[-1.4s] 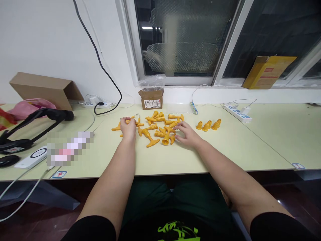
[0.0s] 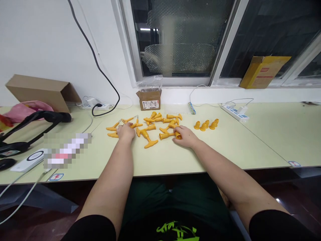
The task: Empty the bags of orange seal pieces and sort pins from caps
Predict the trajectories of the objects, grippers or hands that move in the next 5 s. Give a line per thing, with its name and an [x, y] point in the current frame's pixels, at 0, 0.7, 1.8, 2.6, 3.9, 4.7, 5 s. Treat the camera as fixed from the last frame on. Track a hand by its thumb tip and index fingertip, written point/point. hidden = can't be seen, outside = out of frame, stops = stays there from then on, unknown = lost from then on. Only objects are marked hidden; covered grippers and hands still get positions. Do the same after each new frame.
orange T-handled pin: [176, 131] [165, 131] [124, 142] [118, 139] stops
orange flared cap: [178, 135] [176, 129] hidden hidden hidden hidden hidden
orange T-handled pin: [172, 134] [172, 134] [172, 134] [173, 124] [161, 131] [163, 125] [164, 124]
orange flared cap: [164, 136] [164, 136] [164, 136] [175, 128] [172, 128] [172, 127] [174, 128]
left hand: [134, 131]/[132, 127] [164, 134]/[168, 128] [128, 141]/[123, 139] [142, 128]/[142, 124] [165, 124]/[163, 118] [164, 122]/[164, 120] [167, 126]/[165, 124]
right hand: [174, 139]/[173, 134] [177, 122]/[178, 127] [177, 131]/[175, 126] [176, 134]/[176, 129] [176, 128]/[178, 127] [177, 126]/[181, 127] [179, 125]/[182, 127]

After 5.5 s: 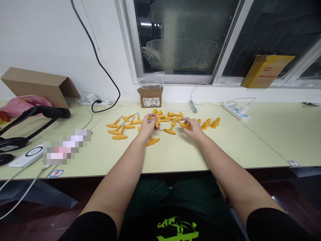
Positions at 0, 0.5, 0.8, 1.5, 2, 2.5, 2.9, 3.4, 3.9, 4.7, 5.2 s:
orange T-handled pin: [157, 121] [143, 121] [126, 142] [126, 139] stops
orange flared cap: [185, 125] [194, 123] [195, 124] [200, 127] stops
orange T-handled pin: [152, 141] [152, 141] [152, 141] [165, 143] [169, 128] [163, 123] [165, 123] [161, 128] [162, 122] [164, 123] [162, 127]
orange flared cap: [147, 131] [147, 131] [147, 131] [158, 133] [175, 128] [176, 121] [176, 126] [172, 128] [174, 131] [175, 131] [175, 127]
left hand: [158, 116]/[156, 116] [144, 119]/[140, 116] [127, 140]/[125, 137] [126, 134]/[128, 132] [173, 124]/[169, 122] [168, 122]/[165, 120] [171, 125]/[168, 123] [164, 123]/[163, 124] [167, 123]/[165, 125] [169, 124]/[165, 129] [164, 124]/[162, 128]
right hand: [183, 128]/[181, 123] [192, 124]/[193, 122] [192, 122]/[193, 118] [162, 149]/[166, 144] [170, 130]/[172, 129] [181, 120]/[183, 116] [177, 126]/[177, 127] [173, 130]/[172, 131] [174, 131]/[172, 127] [172, 134]/[174, 132] [176, 128]/[176, 127]

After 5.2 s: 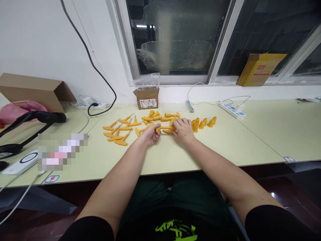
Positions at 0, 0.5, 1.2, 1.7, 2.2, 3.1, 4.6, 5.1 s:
orange T-handled pin: [158, 129] [158, 129] [154, 126] [146, 123] [150, 125] [140, 137] hidden [125, 138]
orange flared cap: [172, 128] [173, 128] [185, 124] [192, 123] [192, 126] [192, 126] hidden hidden
orange T-handled pin: [138, 132] [138, 132] [138, 132] hidden hidden [170, 137] [144, 124] [147, 133]
orange flared cap: [151, 126] [151, 126] [151, 126] [151, 126] [156, 131] [159, 133] [185, 123] [191, 123]
left hand: [160, 125]/[158, 129] [161, 126]/[159, 127] [156, 121]/[153, 122] [148, 120]/[144, 121] [152, 132]/[150, 129] [144, 139]/[141, 137] [145, 122]/[141, 122] [147, 132]/[145, 130]
right hand: [173, 129]/[173, 127] [174, 130]/[174, 128] [183, 126]/[186, 124] [189, 122]/[191, 118] [173, 136]/[170, 135] [170, 141]/[166, 139] [183, 125]/[181, 121] [189, 123]/[188, 123]

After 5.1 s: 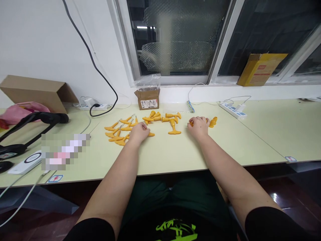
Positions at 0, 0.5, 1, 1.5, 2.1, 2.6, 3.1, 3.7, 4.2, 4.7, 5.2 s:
orange T-handled pin: [148, 133] [148, 135] [144, 134] hidden hidden hidden [136, 133] stops
orange T-handled pin: [148, 119] [148, 119] [148, 119] [148, 119] [149, 122] [149, 121] [158, 117] [160, 124] [146, 121] [152, 127] [150, 131]
orange flared cap: [157, 118] [157, 118] [157, 118] [157, 118] [146, 117] [151, 115] [172, 123] [173, 128] [184, 122] [183, 122] [187, 125]
left hand: [148, 132]/[147, 130] [148, 134]/[150, 132] [145, 132]/[145, 130] [147, 127]/[148, 118] [152, 128]/[152, 124] [153, 121]/[151, 121] [157, 120]/[155, 117] [162, 126]/[161, 126] [148, 122]/[144, 120] [151, 133]/[152, 129] [154, 136]/[153, 132]
right hand: [190, 124]/[189, 124] [188, 124]/[188, 124] [191, 123]/[192, 122] [191, 123]/[192, 121] [182, 125]/[181, 125] [180, 126]/[180, 126] [178, 119]/[175, 121] [173, 129]/[172, 126] [183, 124]/[181, 118] [182, 124]/[180, 121] [186, 126]/[185, 125]

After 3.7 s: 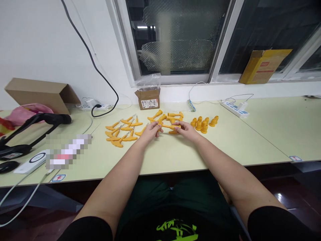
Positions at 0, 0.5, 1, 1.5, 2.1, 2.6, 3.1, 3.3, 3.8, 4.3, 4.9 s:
orange T-handled pin: [160, 124] [146, 120] [152, 127] [150, 131] [147, 131] stops
orange flared cap: [174, 127] [184, 121] [184, 122] [188, 125] [187, 125] [187, 125] [187, 125] [187, 125] hidden hidden hidden
orange T-handled pin: [174, 132] [174, 132] [174, 132] [174, 132] [171, 137] [168, 142] [161, 129] [162, 128] [155, 128] [148, 124] [148, 125]
orange flared cap: [173, 123] [173, 123] [173, 123] [173, 123] [169, 127] [171, 131] [173, 132] [175, 130] [177, 129] [184, 122] [187, 125]
left hand: [162, 125]/[162, 126] [148, 121]/[144, 120] [152, 132]/[153, 128] [155, 135]/[153, 132] [164, 134]/[164, 128] [167, 146]/[170, 144] [162, 126]/[165, 121] [166, 133]/[166, 125] [157, 121]/[155, 127] [151, 124]/[148, 124] [152, 127]/[151, 126]
right hand: [173, 128]/[172, 126] [183, 124]/[182, 118] [183, 123]/[181, 120] [187, 126]/[186, 124] [169, 139]/[167, 136] [176, 135]/[169, 130] [171, 134]/[171, 134] [172, 130]/[175, 136] [174, 132]/[173, 129] [182, 122]/[181, 119] [185, 121]/[188, 119]

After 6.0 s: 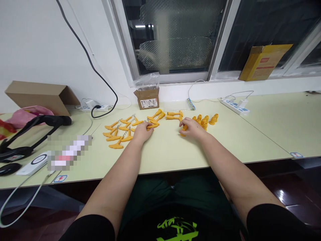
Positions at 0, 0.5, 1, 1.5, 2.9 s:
orange T-handled pin: [155, 122] [155, 122] [158, 120] [157, 117] [163, 122]
orange flared cap: [161, 115] [161, 115] [162, 115] [159, 109] [178, 121]
left hand: [152, 129]/[152, 126] [149, 128]/[151, 125] [159, 124]/[161, 124] [159, 118]/[160, 118] [161, 125]/[161, 123]
right hand: [180, 132]/[180, 128] [181, 131]/[180, 128] [184, 128]/[183, 125] [190, 121]/[191, 120] [179, 124]/[176, 122]

